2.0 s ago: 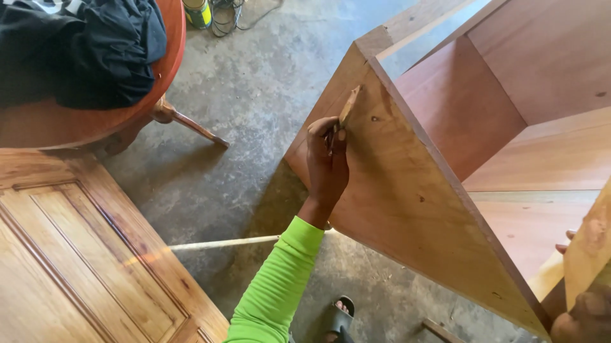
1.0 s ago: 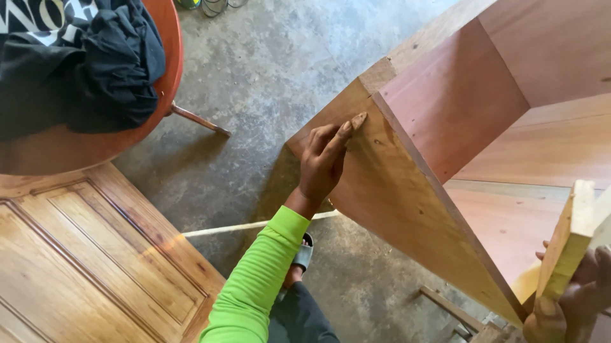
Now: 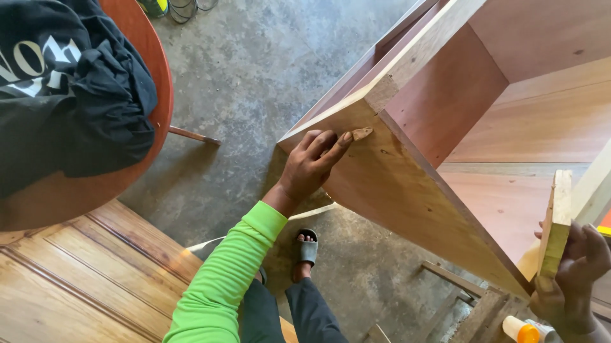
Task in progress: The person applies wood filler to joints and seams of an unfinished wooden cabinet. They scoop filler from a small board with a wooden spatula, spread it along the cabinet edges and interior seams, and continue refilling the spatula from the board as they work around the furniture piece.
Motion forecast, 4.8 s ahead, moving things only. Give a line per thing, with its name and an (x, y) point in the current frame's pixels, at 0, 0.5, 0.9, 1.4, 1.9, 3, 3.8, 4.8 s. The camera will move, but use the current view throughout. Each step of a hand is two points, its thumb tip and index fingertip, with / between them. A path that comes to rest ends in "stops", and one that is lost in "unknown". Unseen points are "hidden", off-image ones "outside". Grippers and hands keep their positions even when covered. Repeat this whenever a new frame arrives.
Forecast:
thin wooden spatula: (353, 136) (333, 171) (309, 196) (474, 139) (479, 137) (359, 157) (348, 154) (359, 146)
small yellow board with filler: (555, 226) (566, 224) (566, 159) (531, 105) (538, 103) (531, 77) (520, 81) (517, 82)
left hand: (329, 151)/(351, 133) (324, 189)/(328, 168) (302, 215)/(302, 197) (432, 163)/(475, 132) (449, 166)/(479, 138) (367, 181)/(356, 162) (347, 177)/(342, 161) (359, 166)/(352, 152)
right hand: (542, 268)/(587, 232) (549, 268)/(596, 232) outside/(550, 165) (608, 119)/(517, 110) (594, 126)/(520, 112) (582, 117)/(506, 84) (570, 120)/(499, 86) (567, 122)/(494, 91)

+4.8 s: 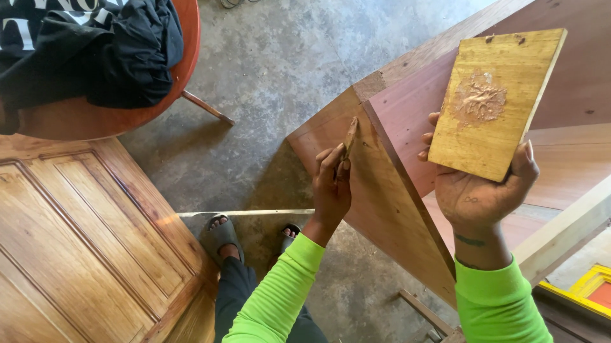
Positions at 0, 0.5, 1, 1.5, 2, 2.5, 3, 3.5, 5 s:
left hand: (345, 161)/(341, 145) (336, 166)/(335, 149) (333, 165)/(336, 156) (335, 159)/(339, 151) (332, 159)/(333, 152) (338, 151)/(338, 141) (335, 152)/(336, 143) (330, 151)/(330, 141) (335, 149)/(334, 138)
right hand: (529, 149)/(474, 111) (528, 150)/(472, 112) (526, 150)/(471, 111) (525, 148)/(470, 112) (523, 146)/(473, 111) (521, 148)/(469, 113) (521, 144)/(470, 110) (520, 148)/(471, 111) (514, 148)/(469, 111)

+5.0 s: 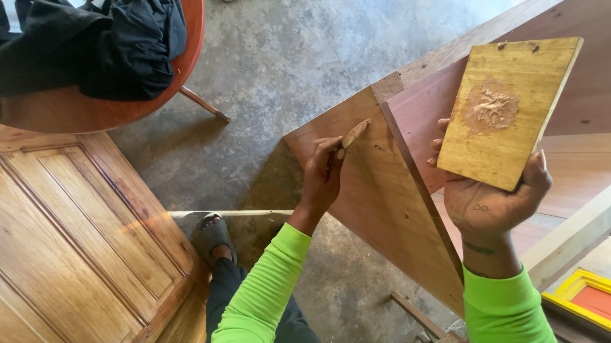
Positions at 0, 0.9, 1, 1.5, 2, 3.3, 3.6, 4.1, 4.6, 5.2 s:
left hand: (342, 151)/(341, 139) (339, 151)/(340, 138) (335, 151)/(335, 137) (339, 151)/(339, 138) (341, 151)/(341, 139) (350, 157)/(349, 157) (334, 156)/(335, 161) (353, 160)/(351, 161) stops

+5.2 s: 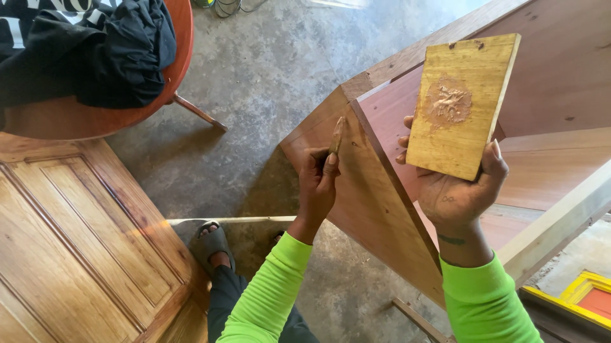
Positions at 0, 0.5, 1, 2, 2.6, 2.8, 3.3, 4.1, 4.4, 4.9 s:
left hand: (334, 157)/(333, 155) (331, 156)/(333, 155) (330, 156)/(319, 155) (332, 152)/(324, 145) (330, 153)/(323, 145) (329, 153)/(321, 144) (328, 153)/(320, 145) (329, 153)/(325, 144) stops

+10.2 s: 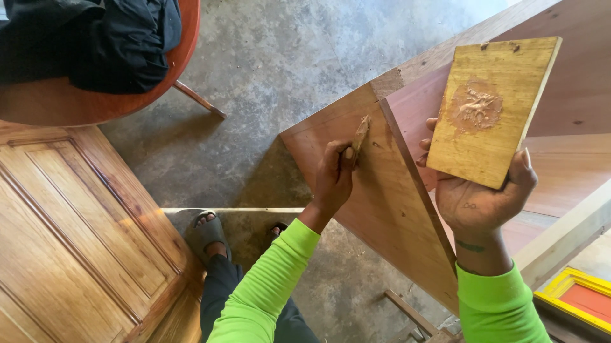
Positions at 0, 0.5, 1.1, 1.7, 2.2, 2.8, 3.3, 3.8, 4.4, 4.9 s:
thin wooden spatula: (358, 139) (334, 139) (353, 131) (352, 129) (350, 127) (347, 130) (346, 131) (265, 201) (234, 256) (379, 340)
small yellow board with filler: (491, 111) (491, 112) (492, 110) (492, 110) (492, 111) (492, 110) (487, 110) (506, 106) outside outside
left hand: (351, 150)/(354, 146) (331, 154)/(329, 143) (345, 145)/(342, 132) (344, 140)/(341, 127) (342, 138)/(340, 124) (337, 141)/(335, 127) (336, 142)/(333, 127) (260, 216)/(260, 205) (225, 283)/(222, 272) outside/(364, 337)
right hand: (524, 151)/(471, 112) (525, 154)/(472, 116) (525, 154)/(473, 115) (525, 151)/(473, 110) (528, 153)/(472, 114) (527, 154)/(472, 114) (521, 155)/(465, 116) (540, 152)/(486, 115) outside outside

